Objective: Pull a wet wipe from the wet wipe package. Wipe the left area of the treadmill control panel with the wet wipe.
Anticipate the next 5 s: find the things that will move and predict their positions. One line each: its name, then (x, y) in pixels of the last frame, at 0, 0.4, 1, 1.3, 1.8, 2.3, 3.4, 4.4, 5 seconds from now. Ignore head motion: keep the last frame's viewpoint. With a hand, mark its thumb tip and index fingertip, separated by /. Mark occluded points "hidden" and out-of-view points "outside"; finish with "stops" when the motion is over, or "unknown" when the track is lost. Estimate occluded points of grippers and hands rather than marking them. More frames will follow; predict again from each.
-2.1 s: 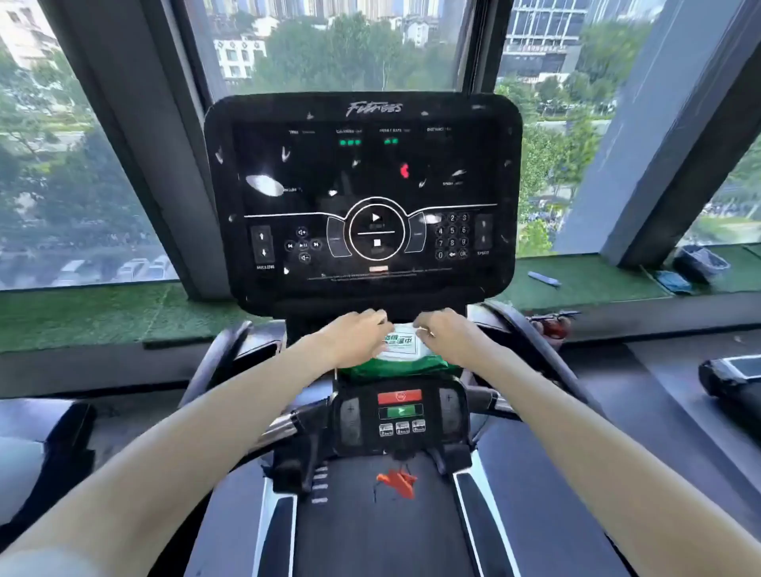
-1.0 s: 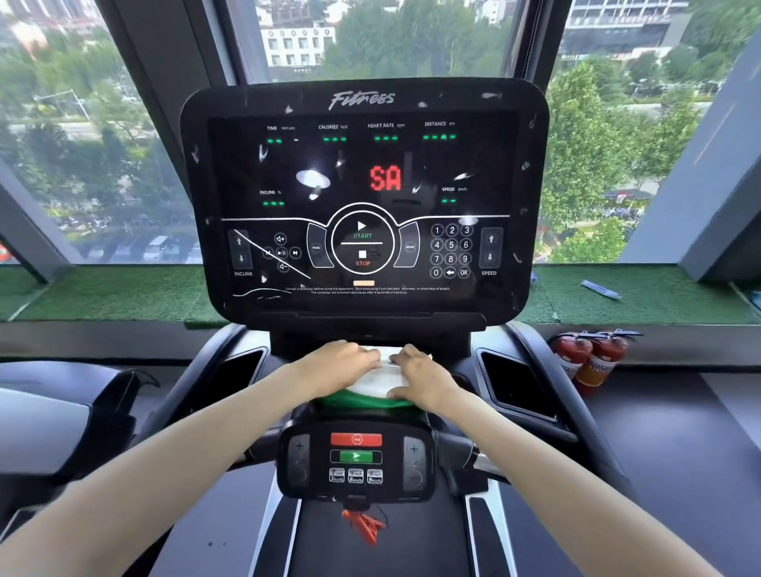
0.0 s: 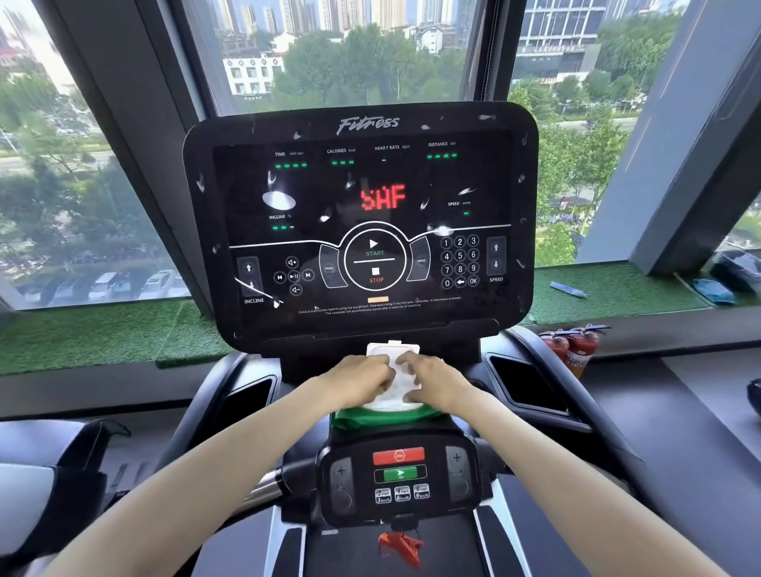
white wet wipe: (394, 382) (389, 375) (429, 377) (435, 379) (427, 374) (403, 305) (384, 290) (346, 284) (223, 227)
left hand: (375, 387)/(379, 392) (383, 342)/(387, 349) (387, 361)/(387, 341) (381, 396)/(390, 399) (415, 347)/(415, 361) (413, 272)/(408, 281) (365, 276)/(370, 255) (337, 262)/(331, 266) (233, 242)/(223, 231)
right hand: (404, 396)/(398, 359) (397, 397)/(400, 364) (435, 374)/(416, 370) (444, 382)/(425, 372) (422, 336)/(414, 350) (425, 306)/(408, 291) (394, 277)/(386, 255) (345, 265)/(363, 272) (231, 197)/(221, 219)

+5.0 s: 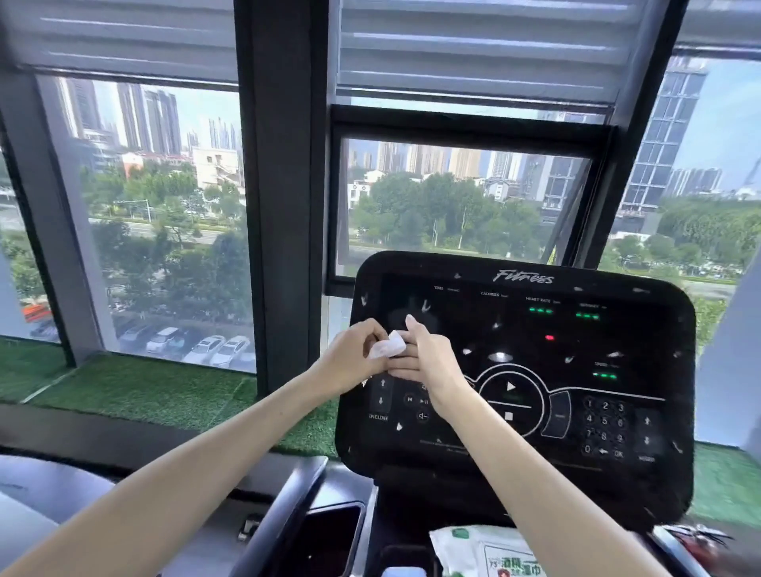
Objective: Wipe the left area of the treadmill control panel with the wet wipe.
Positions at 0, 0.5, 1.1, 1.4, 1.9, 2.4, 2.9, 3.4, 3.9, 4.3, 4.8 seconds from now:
white wet wipe: (388, 346) (368, 294) (377, 310) (376, 283) (382, 282) (382, 294) (376, 299) (374, 335) (372, 344) (367, 337) (369, 374)
left hand: (393, 362)/(386, 350) (352, 289)/(362, 286) (360, 314)/(370, 309) (362, 286)/(373, 282) (371, 289)/(387, 277) (365, 297)/(383, 289) (360, 300)/(376, 291) (358, 341)/(375, 326) (358, 342)/(366, 342) (355, 341)/(363, 337) (353, 372)/(362, 369)
right hand: (406, 322)/(389, 338) (398, 343)/(395, 302) (408, 360)/(393, 309) (410, 358)/(397, 311) (405, 351)/(396, 305) (400, 345)/(394, 305) (404, 345)/(396, 308) (423, 366)/(395, 327) (406, 368)/(395, 334) stops

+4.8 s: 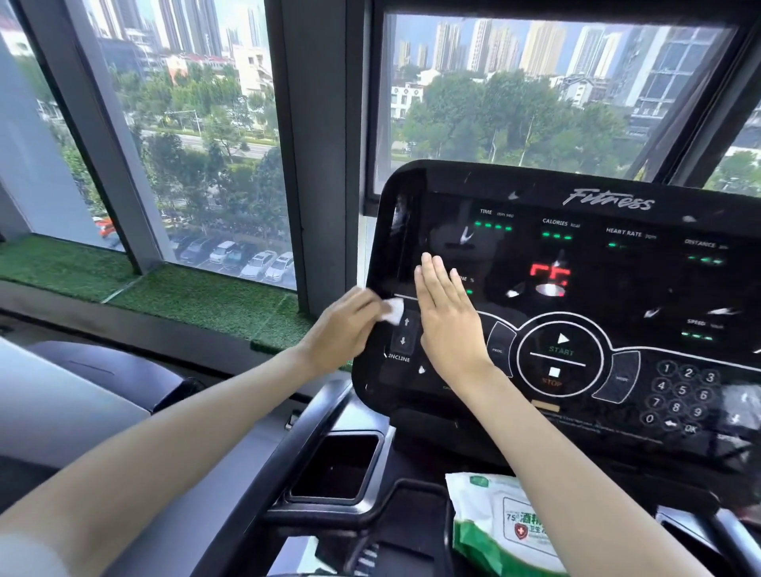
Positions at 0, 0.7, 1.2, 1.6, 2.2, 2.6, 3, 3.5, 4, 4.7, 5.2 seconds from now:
white wet wipe: (392, 310) (385, 282) (382, 335) (388, 320) (385, 315) (380, 340) (379, 356) (377, 365) (396, 401) (379, 286) (392, 210)
left hand: (374, 308)/(384, 305) (366, 286)/(377, 281) (363, 331)/(372, 335) (366, 323)/(384, 319) (364, 317)/(378, 314) (366, 343)/(378, 339) (363, 361)/(373, 356) (354, 373)/(367, 366) (380, 405)/(390, 397) (364, 299)/(375, 290) (375, 227)/(385, 218)
right hand: (441, 313)/(426, 267) (441, 312)/(426, 267) (449, 321)/(428, 267) (443, 364)/(427, 320) (441, 367)/(429, 317) (438, 361)/(428, 316) (440, 360)/(428, 315) (440, 361)/(428, 316) (440, 360)/(429, 316) (439, 369)/(429, 318) (438, 358)/(429, 317)

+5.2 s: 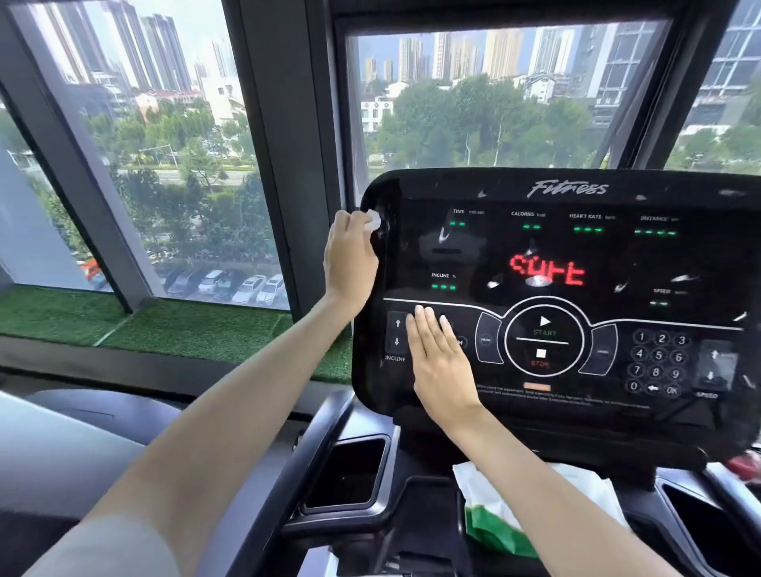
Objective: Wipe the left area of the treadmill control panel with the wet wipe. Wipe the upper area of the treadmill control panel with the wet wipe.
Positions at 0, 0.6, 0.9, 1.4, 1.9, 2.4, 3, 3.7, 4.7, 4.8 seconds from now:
white wet wipe: (372, 220) (387, 215) (436, 180) (391, 167) (423, 162) (484, 167) (439, 161) (456, 158) (563, 176) (521, 155)
left hand: (358, 237)/(366, 228) (376, 225)/(383, 222) (423, 196)/(438, 181) (384, 189)/(393, 161) (417, 186)/(424, 161) (465, 192)/(487, 163) (433, 185)/(443, 165) (452, 181)/(459, 173) (540, 192)/(561, 170) (511, 180)/(524, 151)
right hand: (431, 353)/(419, 316) (440, 340)/(428, 296) (506, 266)/(499, 204) (508, 277)/(492, 220) (505, 282)/(490, 223) (504, 276)/(488, 215) (578, 251)/(558, 192) (577, 254)/(558, 197) (615, 259)/(600, 200) (618, 257)/(601, 198)

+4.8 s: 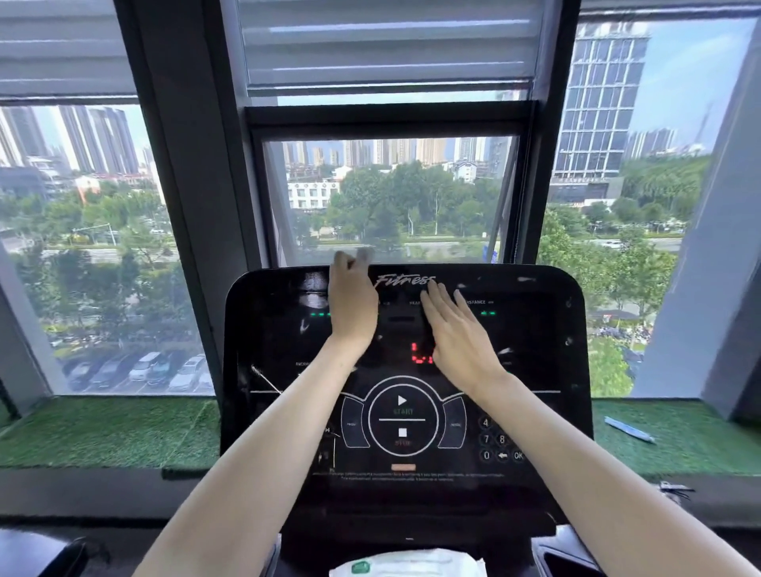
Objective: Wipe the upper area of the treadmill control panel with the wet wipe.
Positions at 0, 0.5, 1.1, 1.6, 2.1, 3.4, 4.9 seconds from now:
white wet wipe: (364, 255) (424, 282) (450, 284) (454, 269) (444, 288) (465, 258) (502, 259)
left hand: (358, 276)/(367, 251) (404, 300)/(426, 271) (430, 297)/(450, 275) (433, 290)/(452, 264) (410, 301)/(438, 283) (460, 279)/(463, 249) (489, 278)/(503, 250)
right hand: (450, 338)/(429, 288) (452, 340)/(430, 293) (492, 362)/(473, 307) (491, 360)/(473, 305) (494, 353)/(475, 301) (533, 345)/(518, 293) (563, 350)/(545, 301)

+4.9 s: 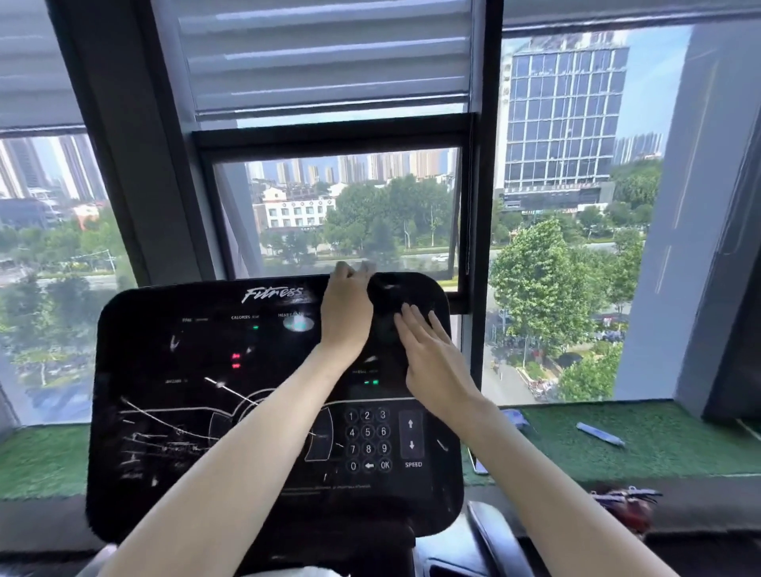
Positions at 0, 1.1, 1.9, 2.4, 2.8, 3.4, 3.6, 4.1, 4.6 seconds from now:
white wet wipe: (365, 268) (392, 275) (416, 264) (398, 259) (471, 321) (449, 325) (438, 346) (445, 311) (436, 295)
left hand: (351, 287)/(366, 259) (379, 289)/(396, 264) (404, 278)/(411, 269) (387, 261)/(391, 263) (453, 326)/(468, 323) (442, 325)/(446, 318) (441, 337)/(439, 328) (419, 337)/(447, 318) (410, 314)/(432, 308)
right hand: (421, 355)/(401, 307) (436, 365)/(414, 313) (446, 373)/(421, 323) (458, 371)/(436, 325) (482, 374)/(457, 354) (457, 341)/(461, 334) (447, 342)/(447, 334) (455, 379)/(442, 343) (450, 393)/(439, 344)

